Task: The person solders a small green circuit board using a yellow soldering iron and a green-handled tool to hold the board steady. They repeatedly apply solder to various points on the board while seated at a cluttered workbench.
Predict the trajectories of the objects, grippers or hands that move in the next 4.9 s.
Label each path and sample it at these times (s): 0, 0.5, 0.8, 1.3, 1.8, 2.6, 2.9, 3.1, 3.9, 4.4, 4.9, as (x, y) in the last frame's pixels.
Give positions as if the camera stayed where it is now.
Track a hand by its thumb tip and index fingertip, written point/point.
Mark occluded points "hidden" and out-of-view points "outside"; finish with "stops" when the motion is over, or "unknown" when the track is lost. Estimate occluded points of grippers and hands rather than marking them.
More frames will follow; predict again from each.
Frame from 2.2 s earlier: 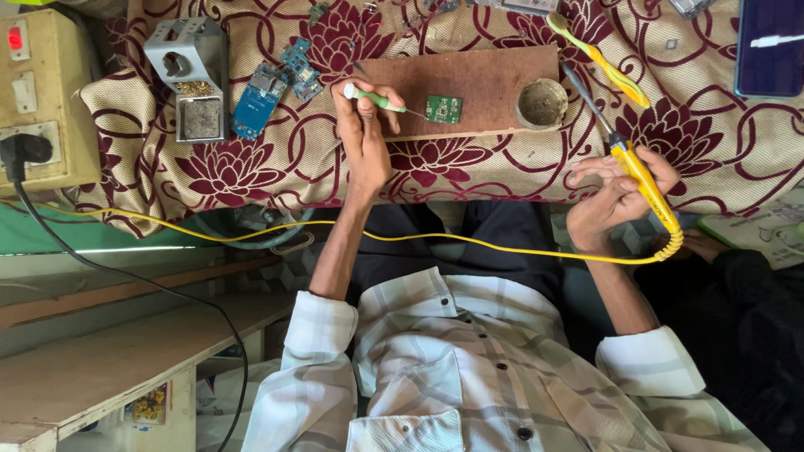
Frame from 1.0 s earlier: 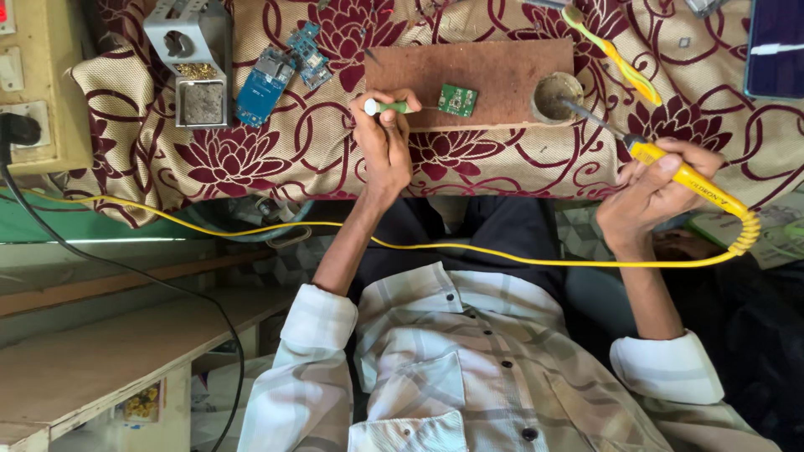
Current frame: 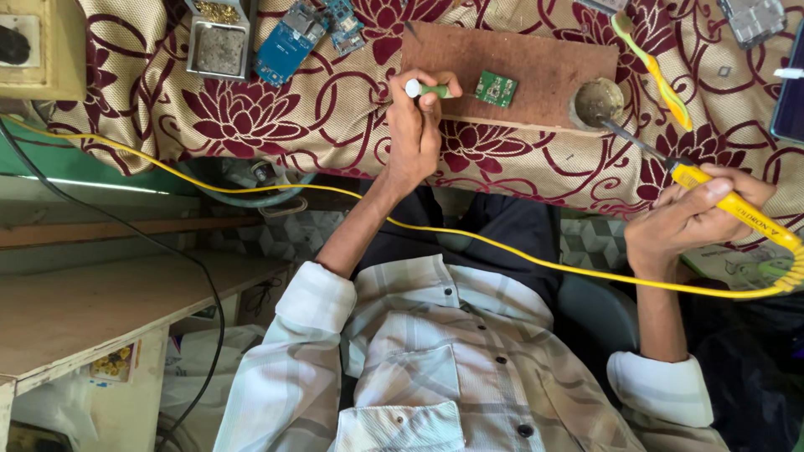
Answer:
yellow soldering iron: (695, 181) (685, 157) (708, 185) (607, 157) (600, 152) (587, 151) (587, 151) (587, 151) (574, 161) (577, 152) (600, 91)
left hand: (428, 90)/(430, 81) (430, 88)/(431, 80) (428, 88)/(431, 81) (434, 89)/(432, 83) (440, 100)/(437, 89) stops
right hand: (729, 176)/(712, 175) (707, 161)/(682, 156) (743, 192)/(727, 183) (611, 167)/(620, 151) (616, 165)/(610, 139) (600, 162)/(592, 137) (603, 160)/(593, 141) (604, 158)/(595, 141) (583, 160)/(580, 156) (589, 149)/(586, 155) (599, 88)/(607, 101)

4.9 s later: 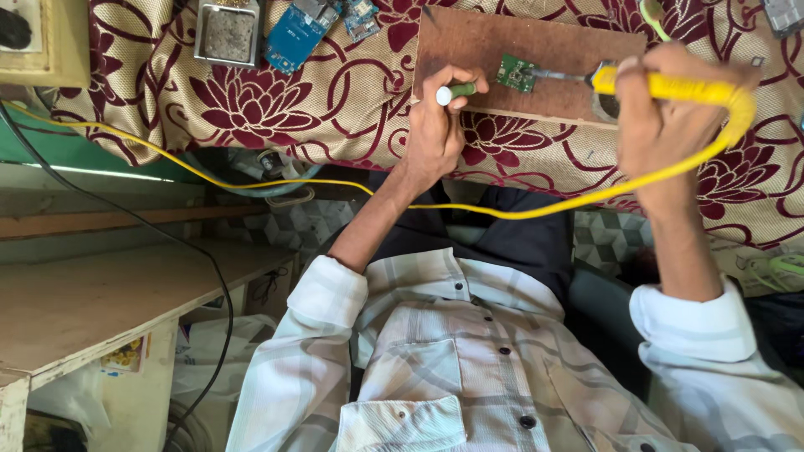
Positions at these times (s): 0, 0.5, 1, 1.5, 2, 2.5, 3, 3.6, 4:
yellow soldering iron: (628, 83) (636, 34) (642, 109) (694, 169) (741, 157) (712, 162) (723, 168) (723, 173) (724, 176)
green-handled screwdriver: (467, 89) (471, 90) (469, 93) (469, 90) (471, 77) (473, 78) (514, 47) (513, 95) (524, 69)
small green circuit board: (516, 74) (516, 74) (516, 74) (516, 74) (516, 74) (516, 74) (529, 64) (541, 100) (543, 92)
left hand: (458, 92)/(463, 71) (457, 94)/(466, 72) (463, 90)/(468, 82) (460, 89)/(466, 83) (453, 73)/(462, 69) (457, 76)/(466, 68) (489, 46)/(513, 32) (493, 89)/(513, 87) (503, 57)/(521, 54)
right hand: (628, 79)/(636, 93) (645, 36)/(657, 25) (653, 113)/(649, 113) (708, 198)/(711, 169) (781, 155)/(757, 151) (746, 169)/(719, 161) (755, 187)/(730, 168) (750, 192)/(728, 171) (749, 195)/(731, 174)

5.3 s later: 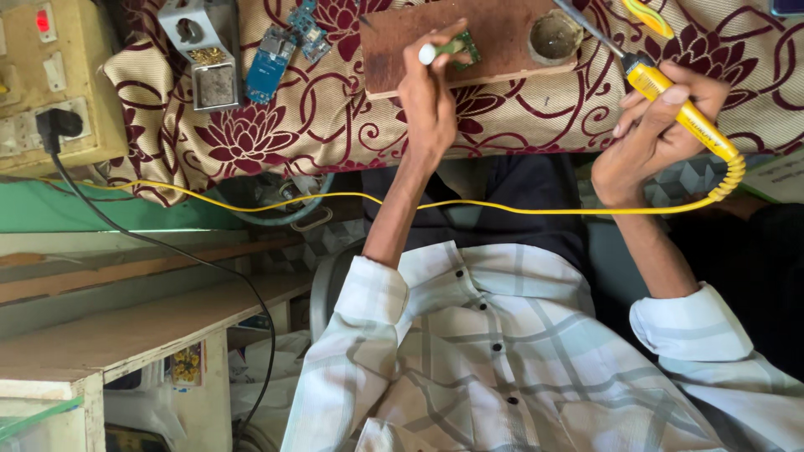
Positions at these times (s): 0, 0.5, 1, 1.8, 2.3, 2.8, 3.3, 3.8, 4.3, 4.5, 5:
yellow soldering iron: (649, 83) (655, 80) (648, 80) (655, 80) (649, 82) (639, 87) (642, 81) (628, 90) (649, 79) (648, 73) (649, 70)
green-handled screwdriver: (450, 48) (398, 63) (405, 71) (439, 64) (388, 69) (385, 71) (385, 74) (390, 72) (391, 68) (389, 72) (388, 83)
small green circuit board: (464, 50) (451, 59) (458, 65) (463, 62) (439, 68) stops
left hand: (437, 55)/(445, 42) (389, 71)/(395, 58) (390, 72)/(397, 65) (418, 65)/(433, 54) (370, 75)/(381, 62) (365, 76)/(377, 64) (369, 80)/(375, 70) (372, 77)/(380, 66) (376, 74)/(380, 66) (377, 75)/(381, 69) (377, 85)/(379, 79)
right hand: (674, 94)/(661, 78) (683, 89)/(664, 76) (680, 88)/(658, 77) (683, 88)/(659, 76) (676, 94)/(660, 76) (666, 100)/(648, 81) (667, 94)/(649, 77) (653, 101)/(640, 82) (677, 84)/(654, 80) (668, 63)/(652, 76) (677, 52)/(660, 68)

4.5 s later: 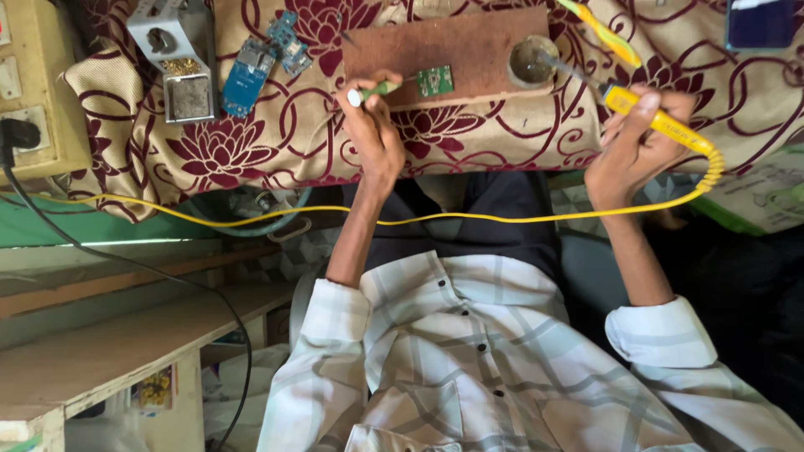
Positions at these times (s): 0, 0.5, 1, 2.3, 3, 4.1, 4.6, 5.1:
yellow soldering iron: (629, 105) (630, 102) (626, 106) (539, 119) (521, 110) (454, 14) (497, 50) (521, 64)
left hand: (369, 92)/(373, 87) (367, 101)/(369, 95) (372, 104)/(372, 96) (373, 105)/(372, 94) (376, 113)/(372, 94) (384, 121)/(379, 92) stops
right hand: (649, 98)/(632, 108) (656, 88)/(639, 101) (657, 90)/(641, 97) (560, 115)/(546, 106) (530, 98)/(529, 105) (437, 16)/(465, 32) (485, 36)/(500, 60) (519, 46)/(531, 76)

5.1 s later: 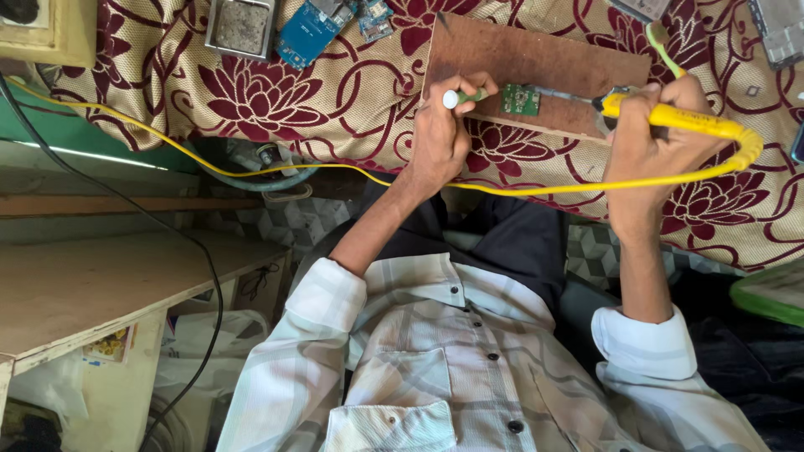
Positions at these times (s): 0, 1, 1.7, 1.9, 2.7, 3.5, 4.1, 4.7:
yellow soldering iron: (634, 110) (741, 165) (653, 156) (604, 171) (611, 165) (606, 164) (606, 164) (598, 165)
right hand: (641, 92)/(640, 126) (780, 155)/(748, 169) (660, 185)/(672, 159) (617, 188)/(620, 161) (641, 176)/(618, 158) (629, 175)/(614, 155) (625, 172)/(612, 155) (614, 163)/(606, 153)

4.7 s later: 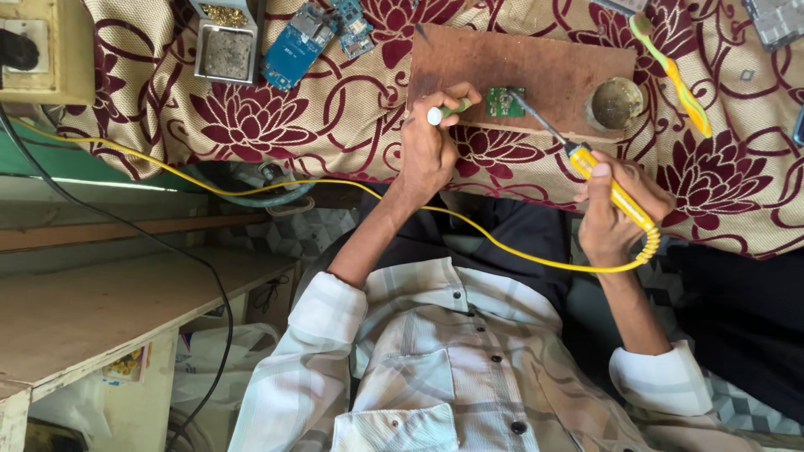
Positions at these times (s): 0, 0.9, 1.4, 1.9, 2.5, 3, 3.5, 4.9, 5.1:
yellow soldering iron: (585, 163) (582, 161) (604, 122) (603, 57) (622, 41) hidden hidden (635, 16) (648, 14)
green-handled screwdriver: (457, 107) (459, 108) (458, 109) (459, 100) (447, 78) (442, 47) stops
left hand: (440, 120)/(450, 101) (442, 123)/(449, 101) (439, 120)/(450, 100) (441, 112)/(451, 93) (429, 106)/(463, 91) unknown
right hand: (601, 161)/(593, 151) (597, 157)/(591, 143) (595, 121)/(600, 120) (604, 70)/(634, 53) (595, 48)/(626, 37) unknown

